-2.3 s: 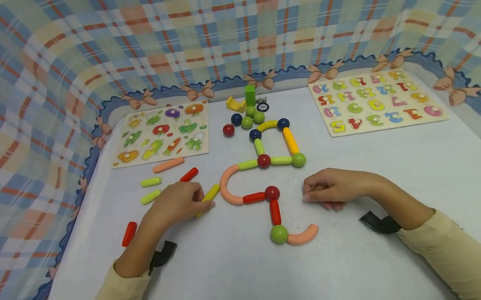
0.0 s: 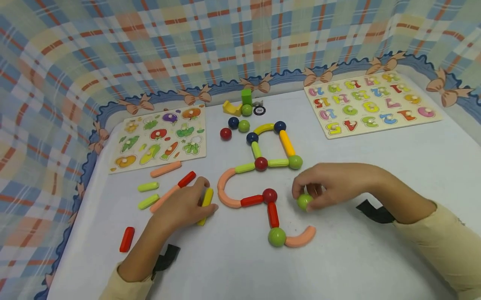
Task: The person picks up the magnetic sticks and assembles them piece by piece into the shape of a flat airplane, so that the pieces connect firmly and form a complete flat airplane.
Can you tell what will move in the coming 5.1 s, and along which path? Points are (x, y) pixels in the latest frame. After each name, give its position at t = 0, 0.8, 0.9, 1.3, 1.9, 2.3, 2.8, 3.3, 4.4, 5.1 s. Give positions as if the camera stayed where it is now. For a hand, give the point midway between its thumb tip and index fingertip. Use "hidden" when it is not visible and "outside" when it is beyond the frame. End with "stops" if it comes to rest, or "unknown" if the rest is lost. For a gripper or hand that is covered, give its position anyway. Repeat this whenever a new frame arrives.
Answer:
long yellow magnetic stick: (205, 206) (205, 205) (204, 205) (248, 199) (301, 189) (303, 191) (298, 189) stops
green magnetic ball: (305, 202) (307, 216) stops
left hand: (216, 197) (216, 195) (216, 193) (260, 195) (308, 189) (307, 189) (270, 196) (261, 196) (158, 195) (158, 196)
right hand: (300, 201) (304, 213) (305, 207) (308, 189) (312, 184) (312, 183) (309, 185) (301, 192) (282, 129) (243, 127)

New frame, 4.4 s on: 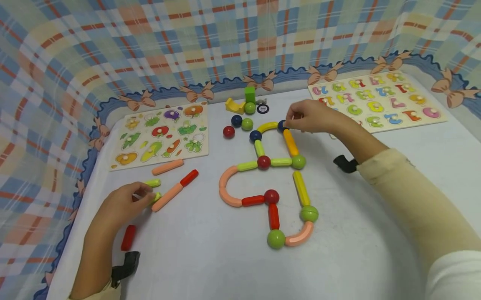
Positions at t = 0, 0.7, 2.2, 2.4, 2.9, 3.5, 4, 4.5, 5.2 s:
long yellow magnetic stick: (301, 189) (301, 189) (303, 191) (303, 200) (306, 204) (307, 205) (307, 203) (309, 210) (309, 209)
green magnetic ball: (309, 214) (309, 214) (309, 214) (310, 226) (311, 232) (311, 232) (314, 231) (315, 239) (315, 238)
green magnetic ball: (247, 124) (245, 125) (290, 173) (293, 172) (296, 178) (299, 176) (300, 176) (304, 181) (305, 181)
short lime magnetic stick: (154, 197) (155, 196) (153, 196) (153, 196) (153, 196) (153, 196) (153, 196) (153, 197) (264, 193)
left hand: (159, 194) (159, 194) (161, 195) (161, 195) (160, 195) (161, 195) (161, 195) (160, 195) (263, 191)
right hand: (287, 128) (246, 125) (289, 173) (291, 172) (297, 177) (293, 185) stops

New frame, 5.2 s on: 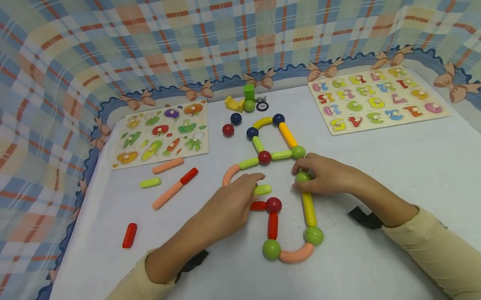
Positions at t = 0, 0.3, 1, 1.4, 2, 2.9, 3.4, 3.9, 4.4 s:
long yellow magnetic stick: (308, 207) (308, 206) (308, 206) (308, 206) (309, 204) (309, 232) (313, 219) (320, 217) (319, 221)
green magnetic ball: (313, 236) (313, 236) (313, 236) (313, 236) (310, 233) (310, 266) (322, 251) (333, 248) (329, 253)
green magnetic ball: (303, 178) (303, 177) (303, 178) (304, 178) (307, 177) (307, 201) (306, 190) (309, 188) (309, 191)
short lime magnetic stick: (261, 191) (287, 202) (292, 207) (293, 209) (289, 203) (288, 199) (288, 193) (293, 193) (294, 195)
left hand: (261, 189) (291, 201) (289, 209) (290, 211) (285, 206) (283, 203) (282, 198) stops
right hand: (294, 182) (297, 179) (297, 180) (299, 180) (302, 178) (304, 201) (302, 191) (307, 189) (307, 191)

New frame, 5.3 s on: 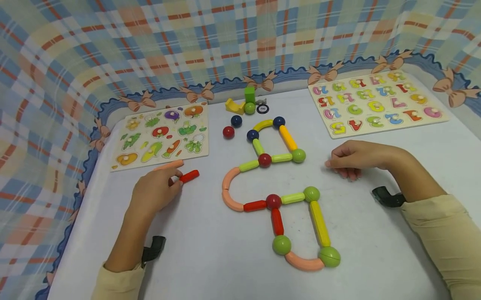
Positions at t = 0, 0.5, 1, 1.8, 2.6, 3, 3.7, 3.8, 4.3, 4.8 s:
long pink magnetic stick: (172, 192) (173, 189) (254, 169) (340, 156) (332, 161) (327, 161) (323, 160) stops
long pink magnetic stick: (170, 166) (170, 166) (170, 166) (170, 166) (170, 166) (170, 166) (174, 165) (174, 167) (203, 147) (315, 171)
left hand: (186, 181) (177, 191) (259, 171) (338, 158) (329, 159) (322, 159) (181, 165) (179, 166) (209, 152) (318, 172)
right hand: (334, 169) (333, 169) (334, 168) (353, 151) stops

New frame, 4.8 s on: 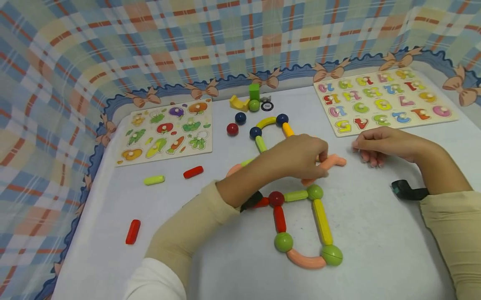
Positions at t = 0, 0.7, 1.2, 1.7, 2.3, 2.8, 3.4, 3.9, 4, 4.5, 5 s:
long pink magnetic stick: (319, 170) (350, 175) (347, 172) (346, 173) (336, 178) stops
red magnetic ball: (232, 130) (232, 130) (232, 130) (232, 130) (232, 130) (232, 130) (233, 129) (256, 126) (261, 126) (307, 144) (356, 163)
left hand: (323, 171) (343, 179) (341, 176) (336, 183) (232, 155) (229, 137) (235, 130) (247, 130) (262, 130) (361, 168) (351, 166)

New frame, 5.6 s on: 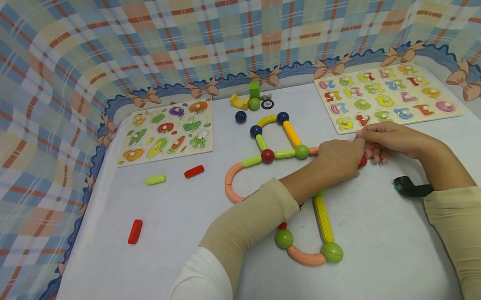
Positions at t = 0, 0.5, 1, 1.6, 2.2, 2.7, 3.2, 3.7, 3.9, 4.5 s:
long yellow magnetic stick: (323, 219) (323, 219) (323, 219) (323, 219) (323, 219) (323, 219) (323, 219) (312, 223) (309, 224) (308, 225)
green magnetic ball: (332, 253) (332, 253) (332, 253) (332, 253) (332, 253) (332, 253) (332, 253) (320, 257) (316, 258) (316, 259)
green magnetic ball: (316, 191) (316, 191) (316, 191) (316, 191) (316, 191) (316, 191) (316, 191) (306, 194) stops
short lime magnetic stick: (298, 194) (298, 194) (298, 194) (298, 194) (298, 194) (298, 194) (298, 194) (286, 197) stops
long pink magnetic stick: (314, 151) (314, 151) hidden hidden (347, 162) (332, 161) (332, 161) (322, 163) (319, 164) (318, 164)
long pink magnetic stick: (337, 176) (337, 176) (337, 176) (337, 176) (337, 176) (337, 176) (337, 176) (329, 180) stops
red magnetic ball: (362, 161) (361, 163) (360, 164) (360, 164) (360, 164) (360, 164) (360, 164) (350, 167) (346, 168) (345, 168)
multicolored magnetic airplane frame: (272, 177) (272, 177) (272, 177) (272, 178) (273, 178) (273, 178) (273, 178) (263, 180) stops
left hand: (358, 163) (369, 166) (349, 155) (346, 160) (348, 164) (287, 177) (248, 201) (237, 204) (234, 205) (233, 206)
right hand: (358, 141) (357, 140) (360, 139) (365, 141) (363, 140) (361, 141) (360, 142) (360, 142) (360, 142) (305, 120)

